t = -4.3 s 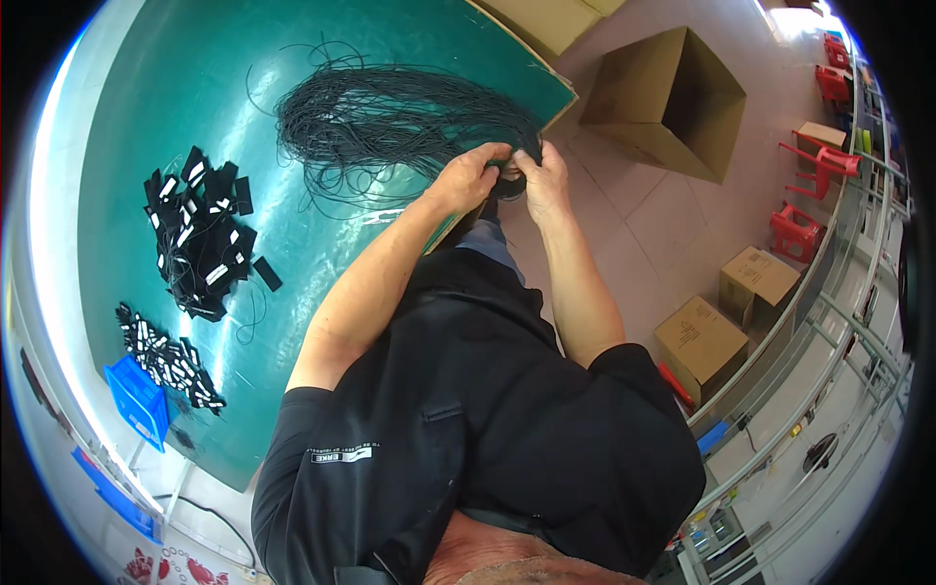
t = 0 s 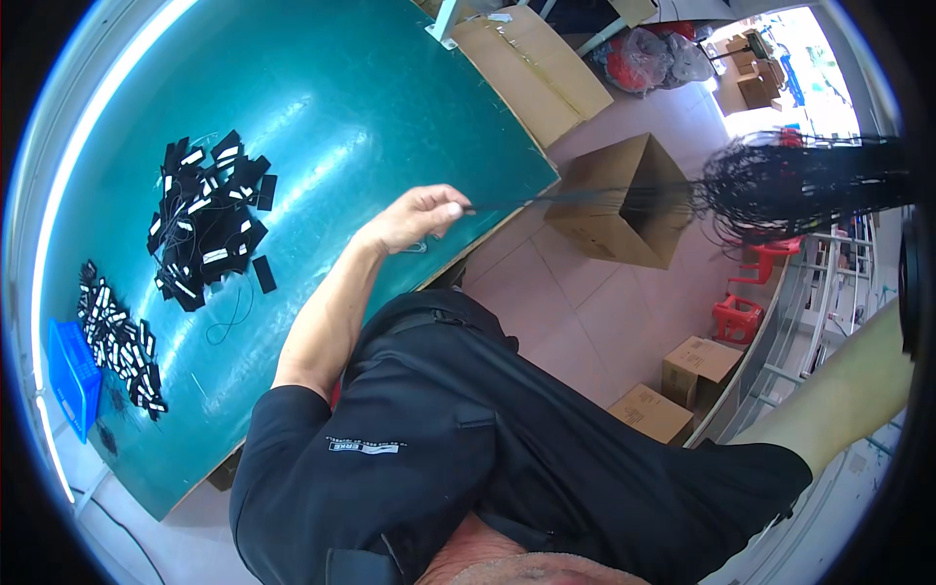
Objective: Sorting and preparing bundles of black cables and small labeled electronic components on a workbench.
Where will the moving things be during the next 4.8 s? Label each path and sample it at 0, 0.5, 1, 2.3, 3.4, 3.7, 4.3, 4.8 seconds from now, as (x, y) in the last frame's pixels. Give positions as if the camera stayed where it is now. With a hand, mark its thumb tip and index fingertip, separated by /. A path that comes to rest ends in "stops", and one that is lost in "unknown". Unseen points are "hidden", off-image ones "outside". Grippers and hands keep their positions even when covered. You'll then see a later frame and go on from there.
bundle of long black cords: (812, 187) (574, 83) (319, 38) (378, 104) (361, 116) stops
metal thread snips: (412, 249) (412, 249) (412, 249) (412, 249) (412, 249) (393, 247) (394, 240) (384, 225)
left hand: (460, 206)/(468, 211) (354, 152)/(358, 159) (195, 52)/(195, 49) (428, 177)/(429, 160) (344, 249)/(331, 231) (322, 285)/(307, 273) (322, 286)/(306, 277) (274, 342)/(256, 335)

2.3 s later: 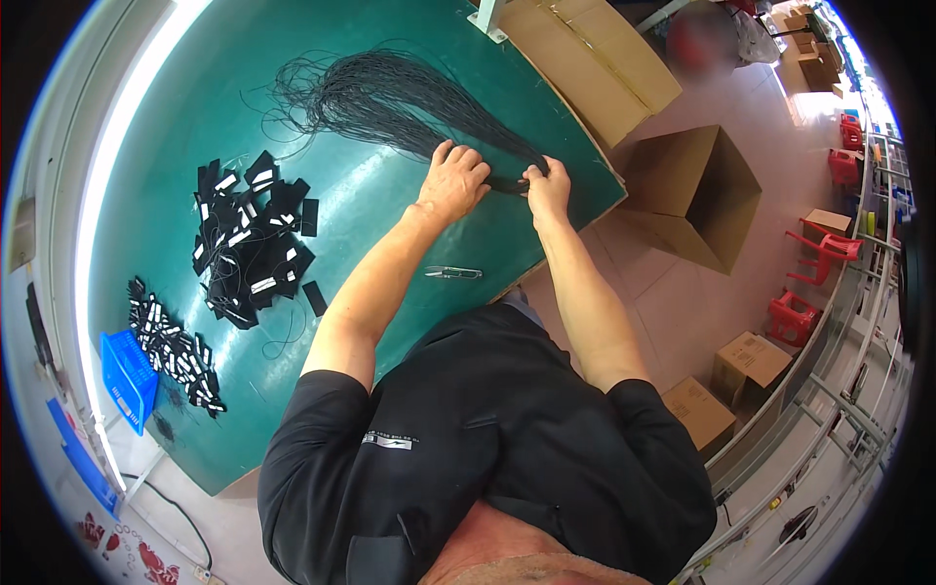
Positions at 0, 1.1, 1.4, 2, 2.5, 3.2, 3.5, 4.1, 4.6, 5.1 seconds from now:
bundle of long black cords: (424, 110) (404, 129) stops
metal thread snips: (455, 272) (455, 272) (447, 269) (449, 260) (438, 243) (435, 232) (440, 234) (421, 253) (437, 258) (432, 259)
left hand: (485, 190)/(485, 171) (397, 268)/(382, 252) (376, 302)/(359, 291) (376, 303)/(359, 295) (329, 353)/(311, 347) (321, 425)/(310, 427) (295, 426)/(280, 430) (294, 421)/(275, 423) (328, 439)/(322, 433) (369, 413)/(364, 399)
right hand: (532, 166)/(535, 158) (480, 254)/(482, 237) (473, 265)/(475, 251) (468, 261)/(470, 250) (458, 241)/(464, 232) (454, 230)/(460, 220) (455, 234)/(462, 224) (435, 255)/(444, 248) (452, 264)/(457, 259) (448, 267)/(454, 262)

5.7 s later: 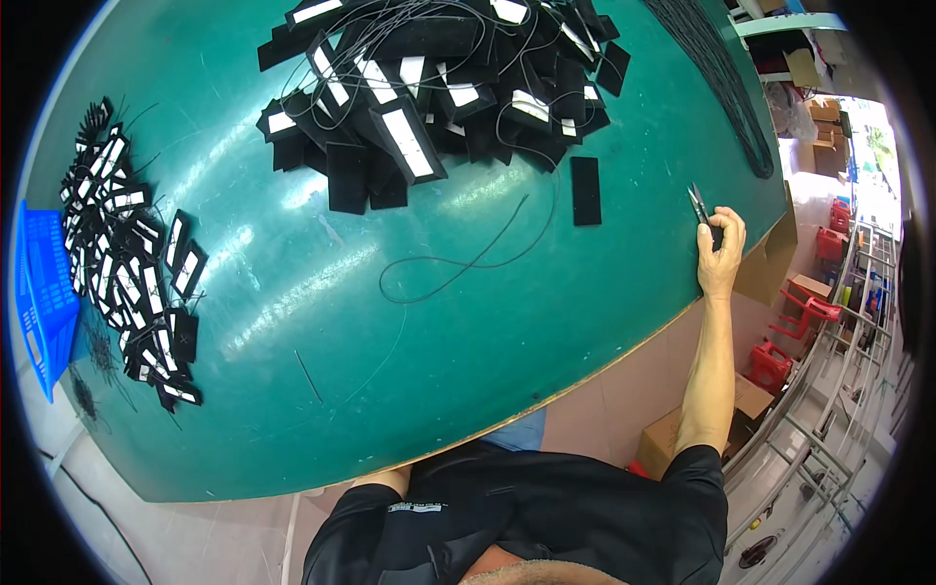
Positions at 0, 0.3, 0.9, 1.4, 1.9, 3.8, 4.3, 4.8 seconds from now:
single thin black cord: (468, 265) (468, 265) (468, 265) (453, 262) (523, 269) (530, 319) (97, 286) (213, 581)
left hand: (432, 371)/(425, 349) (440, 368)/(431, 343) (430, 422)/(423, 388) (407, 466)/(403, 438) (370, 45)/outside unknown
right hand: (704, 224)/(713, 219) (704, 218)/(713, 214) (510, 241)/(517, 227) (510, 212)/(519, 205) (575, 278)/(575, 258) (575, 281)/(584, 253) (290, 275)/(253, 194) (216, 213)/(183, 166)

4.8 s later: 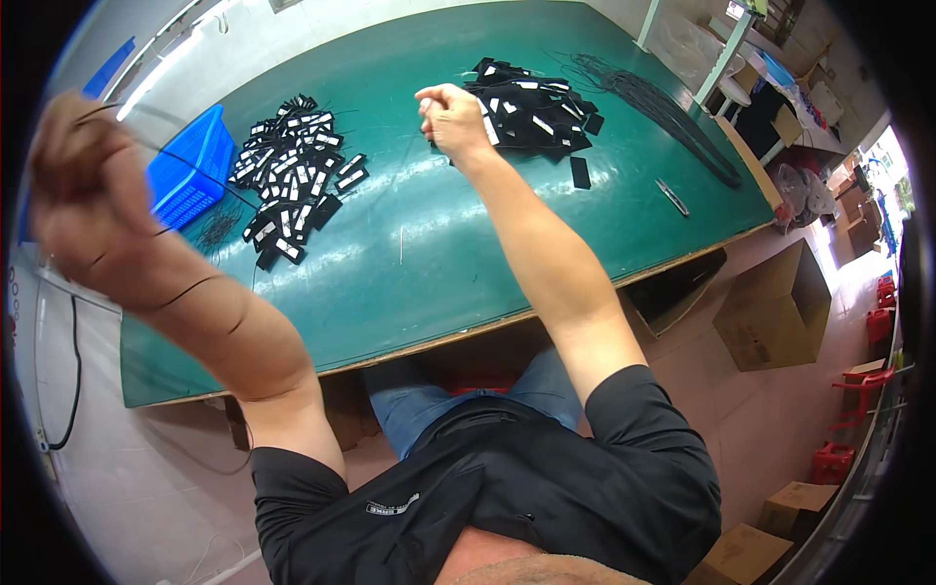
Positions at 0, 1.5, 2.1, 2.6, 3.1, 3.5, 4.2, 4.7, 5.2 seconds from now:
single thin black cord: (263, 209) (441, 62) (321, 281) (318, 287) (313, 288) (304, 288) (339, 286) (350, 299) (371, 323)
left hand: (64, 119)/(67, 129) outside (106, 247)/(115, 239) (220, 314)/(215, 307) (219, 344)/(214, 330) (228, 354)/(225, 346) (211, 298)/(237, 314) (236, 234)/(221, 215) (207, 233)/(203, 222)
right hand: (426, 105)/(420, 90) (557, 204)/(562, 185) (558, 192)/(555, 173) (586, 228)/(583, 214) (572, 246)/(567, 236) (576, 246)/(571, 236) (574, 245)/(570, 236) (579, 250)/(575, 241) (589, 256)/(587, 248)

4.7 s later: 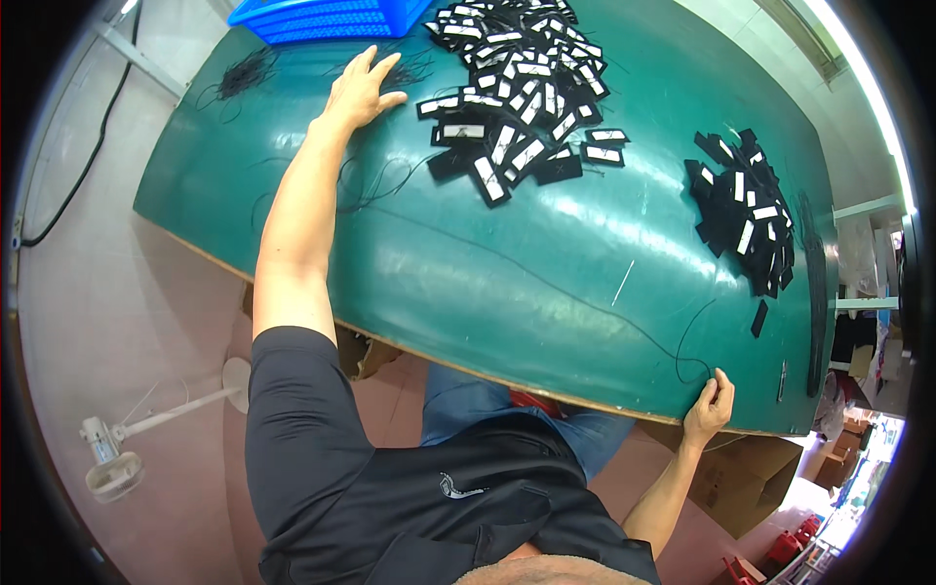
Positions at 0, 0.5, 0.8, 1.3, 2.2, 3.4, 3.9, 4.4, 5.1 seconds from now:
single thin black cord: (490, 252) (489, 286) (492, 286) (487, 282) (482, 269) (593, 297) (600, 318) (596, 307) (536, 331)
small pile of black cord offcuts: (398, 70) (362, 53) (332, 60) (322, 64) (347, 61) stops
left hand: (400, 89)/(395, 56) (354, 62)/(357, 47) (405, 60)/(410, 41) (391, 62)/(380, 47) (496, 180)/(510, 102) (607, 288)/(610, 265) (683, 372)/(695, 360) (646, 370)/(648, 366) (622, 334)/(630, 311)
right hand: (717, 381)/(720, 371) (718, 390)/(720, 381) (718, 389)/(721, 380) (717, 389)/(720, 379) (714, 387)/(716, 377) (719, 373)/(724, 364) (699, 380)/(713, 364) (695, 370)/(699, 360) (691, 323)/(688, 316)

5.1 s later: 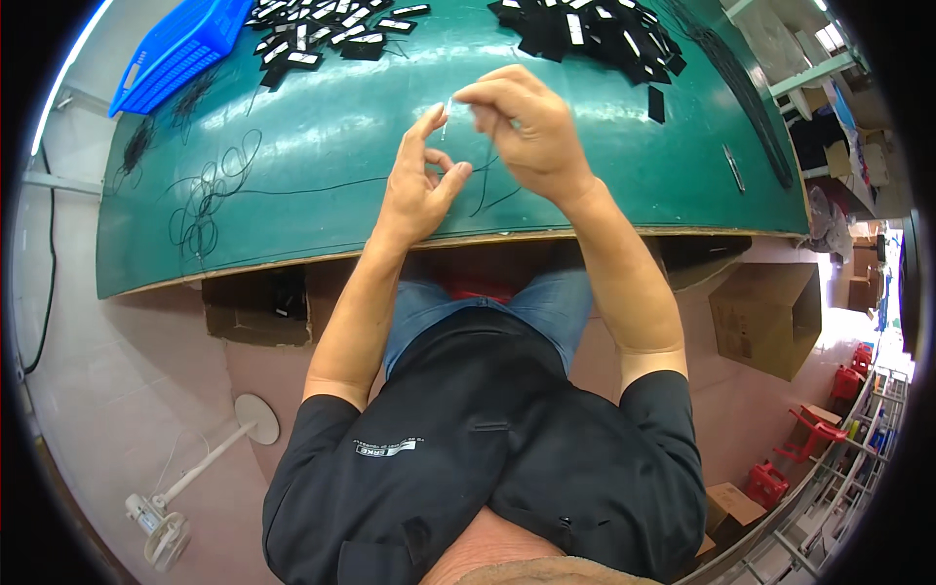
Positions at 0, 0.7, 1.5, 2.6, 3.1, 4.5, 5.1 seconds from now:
single thin black cord: (344, 184) (342, 158) (300, 164) (299, 160) (308, 153) (302, 159) (301, 157)
left hand: (459, 161)/(453, 136) (268, 137)/(275, 129) (451, 175)/(457, 135) (458, 177)/(458, 171) (470, 177)/(468, 172) (467, 181)/(465, 181) (465, 180)/(465, 181)
right hand: (485, 97)/(473, 91) (502, 177)/(496, 176) (471, 162)/(473, 160) (478, 172)/(477, 166) (485, 173)/(484, 170) (484, 181)/(486, 176) (488, 177)/(492, 171)

